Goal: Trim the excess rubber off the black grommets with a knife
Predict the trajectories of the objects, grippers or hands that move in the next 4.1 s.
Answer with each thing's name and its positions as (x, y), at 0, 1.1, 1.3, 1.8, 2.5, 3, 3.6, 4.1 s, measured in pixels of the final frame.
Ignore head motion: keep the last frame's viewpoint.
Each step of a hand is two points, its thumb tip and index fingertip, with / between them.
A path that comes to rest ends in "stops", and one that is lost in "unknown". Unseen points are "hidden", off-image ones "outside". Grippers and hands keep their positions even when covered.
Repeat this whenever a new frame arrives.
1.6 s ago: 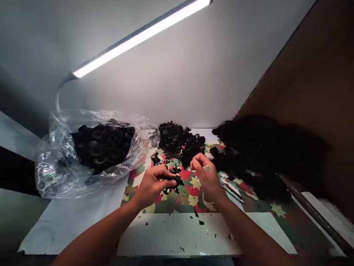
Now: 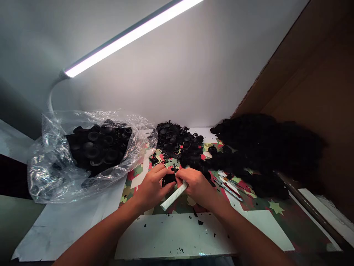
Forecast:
white-handled knife: (174, 197) (185, 169) (202, 157) (185, 171) (188, 165) (186, 162) (176, 161) (166, 185)
black rubber grommet: (169, 180) (175, 176) (174, 177) (171, 172) (170, 171) (169, 171) (171, 176) (165, 173)
left hand: (173, 182)/(175, 177) (178, 184)/(174, 178) (175, 184)/(171, 183) (167, 165)/(169, 164) (171, 174)/(170, 168) (171, 173)/(168, 169) (174, 179)/(169, 177) (174, 177)/(163, 176)
right hand: (180, 181)/(181, 188) (181, 169)/(181, 177) (193, 160)/(191, 165) (178, 172)/(174, 170) (173, 175)/(177, 178) (174, 170)/(176, 171) (176, 170)/(178, 174) (174, 175)/(171, 181)

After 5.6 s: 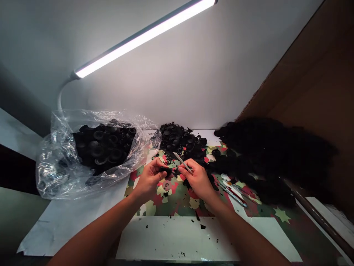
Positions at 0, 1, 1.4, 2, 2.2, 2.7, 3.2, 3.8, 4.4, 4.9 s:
white-handled knife: (183, 163) (210, 167) (204, 179) (203, 179) (205, 185) (196, 190) (207, 180) (201, 176) (222, 185) (259, 190)
black rubber grommet: (166, 172) (168, 174) (168, 173) (167, 173) (168, 173) (170, 176) (170, 172) (171, 171) (175, 176) (177, 180)
metal snips with red trim: (233, 194) (233, 194) (233, 194) (233, 194) (233, 194) (233, 194) (233, 194) (233, 194) (235, 186) (237, 180)
left hand: (170, 172)/(163, 170) (169, 173)/(166, 171) (169, 172)/(166, 170) (169, 172)/(165, 170) (171, 172)/(166, 170) (171, 176)/(168, 173) (170, 172)/(169, 169) (172, 173)/(170, 166) (180, 184)/(179, 168) (175, 176)/(175, 177)
right hand: (180, 166)/(181, 171) (199, 157)/(183, 165) (180, 171)/(183, 178) (179, 171)/(183, 179) (179, 172)/(182, 182) (180, 170)/(175, 171) (185, 172)/(181, 180) (177, 171)/(181, 179) (232, 191)/(219, 185) (240, 180)/(232, 169)

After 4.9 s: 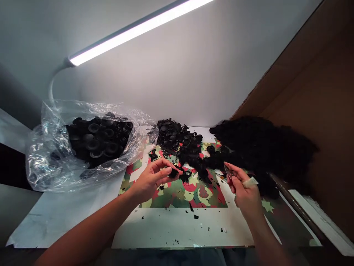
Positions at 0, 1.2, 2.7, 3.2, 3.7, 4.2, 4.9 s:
white-handled knife: (249, 183) (197, 193) (188, 196) (186, 196) (185, 194) (182, 195) (196, 171)
black rubber grommet: (173, 174) (168, 177) (169, 173) (169, 173) (169, 172) (169, 172) (161, 182)
metal snips with red trim: (229, 174) (174, 171) (175, 171) (174, 171) (174, 171) (174, 169) hidden
left hand: (172, 169)/(172, 170) (165, 170)/(169, 172) (170, 169)/(170, 169) (171, 170)/(170, 169) (172, 170)/(170, 170) (173, 170)/(171, 170) (166, 185)/(176, 181)
right hand: (232, 174)/(225, 164) (179, 178)/(170, 164) (179, 175)/(171, 165) (179, 175)/(171, 166) (180, 173)/(171, 166) (181, 173)/(172, 166) (189, 170)/(188, 170)

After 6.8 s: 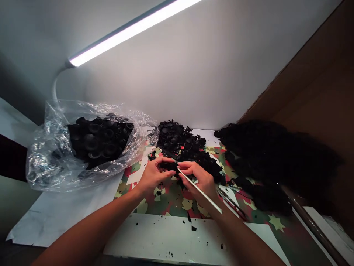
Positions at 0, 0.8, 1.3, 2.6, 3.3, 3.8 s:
white-handled knife: (199, 190) (189, 195) (214, 183) (193, 183) (184, 178) (195, 175)
black rubber grommet: (169, 167) (168, 170) (169, 168) (173, 170) (174, 174) (174, 170)
left hand: (177, 172)/(174, 162) (174, 173)/(171, 167) (173, 169)/(175, 159) (177, 175)/(175, 166) (180, 174)/(174, 178) (179, 174)/(167, 171)
right hand: (182, 174)/(182, 178) (180, 173)/(173, 173) (198, 163)/(192, 162) (188, 166)/(181, 164) (182, 175)/(182, 174) (188, 164)/(184, 163)

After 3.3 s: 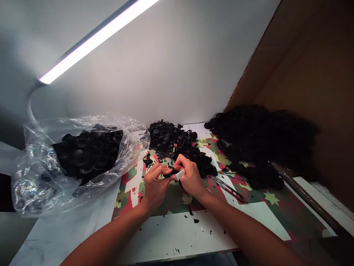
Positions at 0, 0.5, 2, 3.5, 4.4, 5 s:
white-handled knife: (180, 174) (189, 170) (215, 138) (197, 182) (198, 171) (204, 178)
black rubber grommet: (169, 173) (168, 169) (147, 157) (164, 166) (165, 169) (167, 166)
left hand: (174, 171)/(170, 177) (173, 172)/(162, 171) (148, 157)/(143, 156) (167, 171)/(163, 163) (167, 174)/(161, 171) (164, 165)/(162, 158)
right hand: (178, 172)/(176, 171) (181, 160)/(177, 160) (212, 145)/(212, 147) (172, 170)/(175, 176) (187, 154)/(185, 157) (177, 169)/(182, 177)

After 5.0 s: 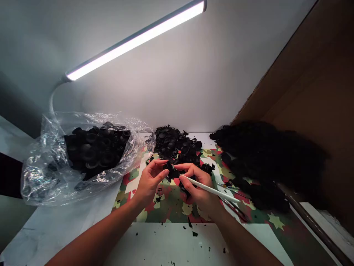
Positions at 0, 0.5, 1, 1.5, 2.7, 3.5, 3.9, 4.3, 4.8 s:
white-handled knife: (209, 189) (199, 195) (214, 173) (212, 185) (231, 225) (191, 219) (186, 222) (182, 219) (180, 218)
metal snips with red trim: (234, 208) (234, 208) (234, 208) (234, 208) (223, 199) (172, 186) (166, 187) stops
left hand: (169, 170)/(167, 163) (172, 176)/(169, 168) (171, 176)/(172, 174) (168, 172)/(170, 167) (168, 176)/(169, 165) (172, 185)/(169, 169) (172, 183)/(168, 168) stops
right hand: (182, 176)/(186, 185) (179, 175)/(181, 185) (200, 158)/(197, 160) (189, 169)/(191, 177) (225, 204)/(221, 194) (180, 190)/(173, 177) (178, 190)/(168, 178) (177, 189)/(167, 178) (176, 188)/(167, 178)

